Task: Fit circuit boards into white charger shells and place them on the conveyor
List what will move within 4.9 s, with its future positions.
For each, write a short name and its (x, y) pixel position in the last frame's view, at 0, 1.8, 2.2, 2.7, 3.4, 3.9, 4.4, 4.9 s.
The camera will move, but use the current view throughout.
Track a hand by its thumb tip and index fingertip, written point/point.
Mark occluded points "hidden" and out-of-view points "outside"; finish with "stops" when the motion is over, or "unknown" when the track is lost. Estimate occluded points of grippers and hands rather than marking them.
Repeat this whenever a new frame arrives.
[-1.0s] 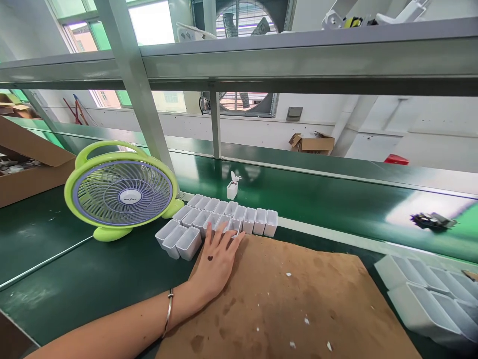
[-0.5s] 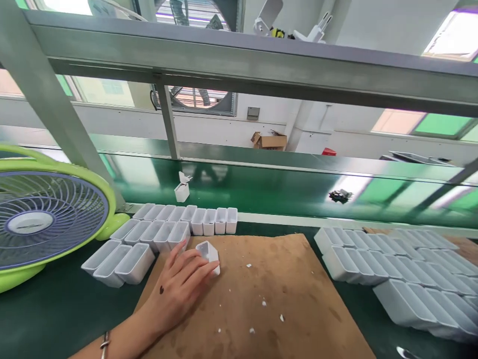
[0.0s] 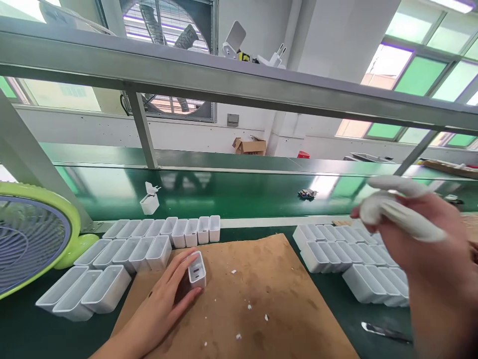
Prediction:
white charger shell: (196, 270) (202, 275) (200, 275) (199, 277) (204, 331) (206, 332) (202, 337) (202, 337)
circuit board with white plug cap: (307, 194) (278, 198) (247, 292) (239, 311) (245, 346) (235, 338) (234, 342) (232, 344)
left hand: (193, 284)/(199, 255) (194, 293)/(203, 256) (192, 294)/(199, 256) (200, 298)/(197, 253) (204, 329)/(216, 295) (209, 342)/(212, 287) (206, 341)/(213, 295) (208, 343)/(215, 297)

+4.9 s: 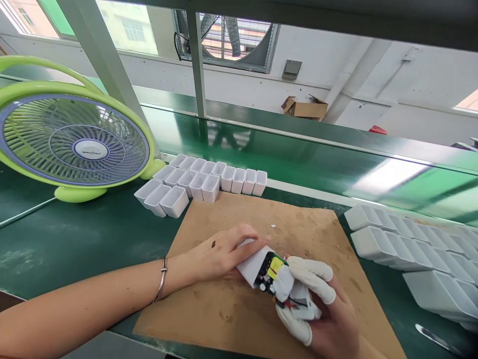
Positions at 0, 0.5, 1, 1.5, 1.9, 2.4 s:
left hand: (254, 269)/(270, 239) (254, 275)/(271, 241) (256, 275)/(271, 241) (254, 271)/(268, 241) (256, 277)/(268, 243) (257, 279)/(268, 247)

